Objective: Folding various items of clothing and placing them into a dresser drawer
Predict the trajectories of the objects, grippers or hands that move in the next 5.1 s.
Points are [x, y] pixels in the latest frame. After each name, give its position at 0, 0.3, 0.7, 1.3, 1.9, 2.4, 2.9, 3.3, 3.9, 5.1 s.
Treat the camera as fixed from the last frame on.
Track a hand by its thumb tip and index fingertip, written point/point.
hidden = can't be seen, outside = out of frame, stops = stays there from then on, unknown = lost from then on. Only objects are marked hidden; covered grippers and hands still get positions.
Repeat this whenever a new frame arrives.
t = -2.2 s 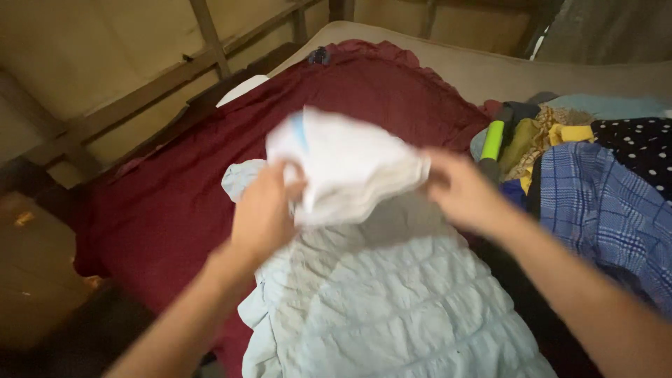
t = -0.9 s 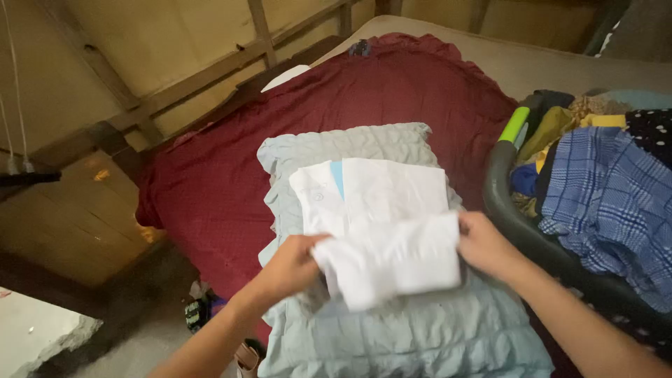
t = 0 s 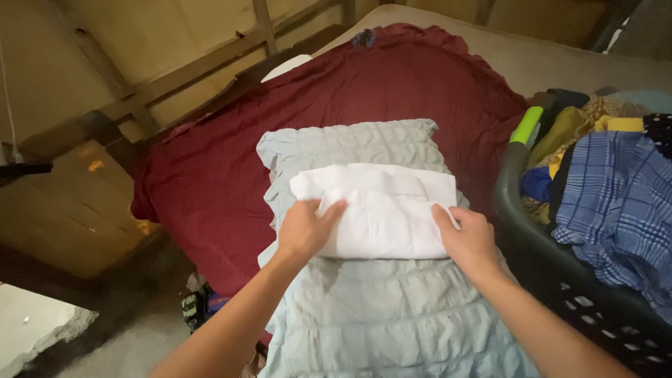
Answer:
white shorts with light blue stripe: [378, 212] [370, 207] [372, 203] [376, 194] [410, 268] [426, 285] [441, 306] [450, 313] [387, 357] outside
left hand: [343, 205]/[333, 216] [338, 200]/[322, 208] [317, 189]/[312, 198] [291, 207]/[309, 219] [347, 215]/[370, 227] [401, 245]/[385, 234] [406, 262]/[393, 263] [398, 260]/[391, 264] [250, 307]/[307, 298] unknown
right hand: [436, 210]/[441, 225] [418, 200]/[433, 195] [386, 241]/[359, 206] [373, 165]/[376, 175] [432, 209]/[411, 230] [449, 245]/[437, 258] [480, 249]/[465, 265] [490, 257]/[470, 264] [417, 254]/[379, 284] outside

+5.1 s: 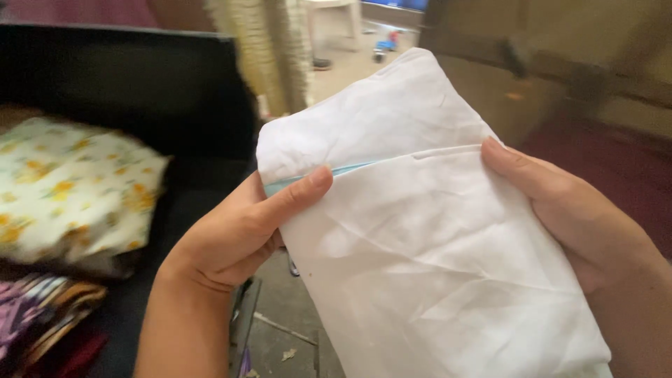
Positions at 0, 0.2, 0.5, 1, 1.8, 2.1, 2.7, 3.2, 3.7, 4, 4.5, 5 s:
white shorts with light blue stripe: [425, 226] [379, 205] [289, 201] [204, 176] [88, 148] [88, 160] [103, 158] [101, 166] [108, 168] [113, 162] [94, 160] [95, 157]
left hand: [324, 177]/[347, 159] [258, 184]/[279, 151] [116, 186]/[151, 166] [37, 167]/[50, 156] outside outside [40, 127]/outside [53, 111]/[0, 108] [71, 124]/[13, 120] [70, 117]/[22, 121] [107, 139]/[57, 141] [114, 173]/[86, 166]
right hand: [482, 152]/[440, 177] [406, 126]/[381, 150] [271, 110]/[260, 131] [151, 78]/[143, 92] [75, 64]/[45, 65] [90, 87]/[59, 84] [87, 98]/[61, 83] [55, 108]/[26, 106] [64, 115]/[33, 109] [99, 112]/[113, 110] [138, 115]/[124, 113] [167, 134]/[153, 134]

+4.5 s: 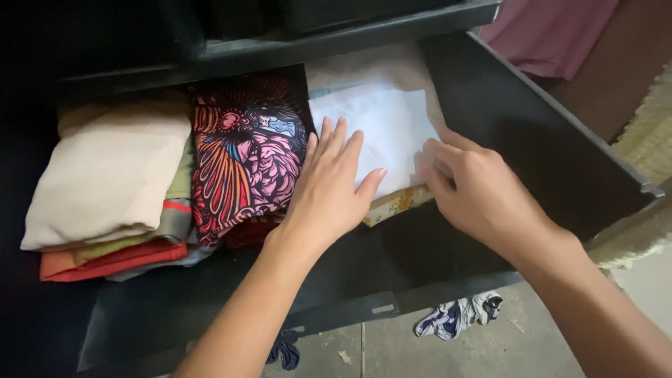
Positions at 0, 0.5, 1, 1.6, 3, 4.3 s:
left hand: [385, 169]/[360, 136] [358, 199]/[353, 172] [326, 241]/[322, 185] [297, 328]/[302, 250] unknown
right hand: [429, 166]/[424, 149] [429, 206]/[422, 188] [366, 230]/[376, 186] [307, 308]/[339, 260] unknown

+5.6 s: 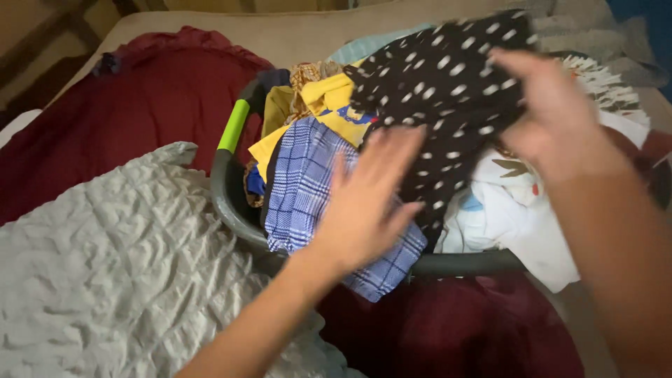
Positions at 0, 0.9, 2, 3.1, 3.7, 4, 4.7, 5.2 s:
black polka dot garment: [446, 100] [339, 178] outside outside [96, 377] [122, 346] outside [28, 375]
left hand: [419, 205]/[415, 132] [319, 219]/[320, 211] outside outside outside outside outside outside
right hand: [485, 53]/[486, 57] [359, 95]/[338, 97] [28, 135]/[46, 128] [168, 325]/[188, 304] [124, 216]/[144, 210] [126, 189]/[134, 198] [172, 241]/[182, 252] outside/[12, 245]

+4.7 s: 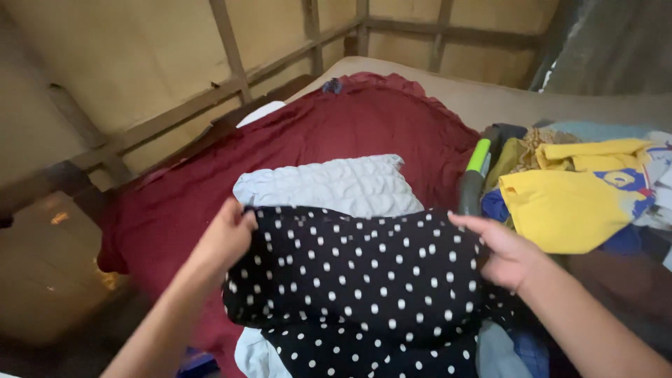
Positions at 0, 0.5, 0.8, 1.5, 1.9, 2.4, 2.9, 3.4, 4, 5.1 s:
black polka dot garment: [357, 289] [355, 245] [364, 237] [388, 217] [372, 165] [363, 88] [350, 221] [343, 225] [328, 208] [307, 220]
left hand: [257, 218]/[253, 216] [227, 108]/[245, 116] [268, 136]/[266, 139] [290, 117]/[300, 96] [291, 55]/[277, 53] [265, 99]/[263, 83] [276, 301]/[273, 283] [350, 305]/[338, 261] [338, 255]/[329, 240] [291, 287]/[293, 280]
right hand: [449, 212]/[438, 224] [419, 142]/[399, 166] [454, 100]/[440, 121] [494, 93]/[488, 81] [476, 41]/[468, 33] [490, 65]/[483, 49] [469, 281]/[462, 263] [448, 243]/[451, 235] [283, 244]/[273, 232] [268, 133]/[280, 119]

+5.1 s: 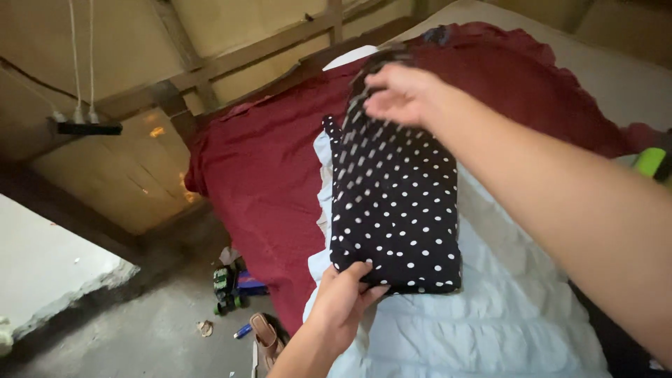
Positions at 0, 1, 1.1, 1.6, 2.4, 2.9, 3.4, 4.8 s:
black polka dot garment: [395, 194] [404, 215] [410, 221] [450, 289] [435, 241] [423, 215] [428, 216] [450, 243]
left hand: [367, 264]/[369, 256] [358, 272]/[356, 277] [371, 283]/[361, 278] outside [379, 328]/[407, 296] [387, 246]/[354, 226] [376, 291]/[392, 244] [384, 225]/[336, 234]
right hand: [371, 85]/[385, 70] [493, 248]/[434, 220] [520, 263]/[450, 229] [568, 361]/[519, 306] [531, 304]/[509, 287] [480, 222]/[492, 216] [503, 284]/[486, 226] [508, 215]/[542, 229]

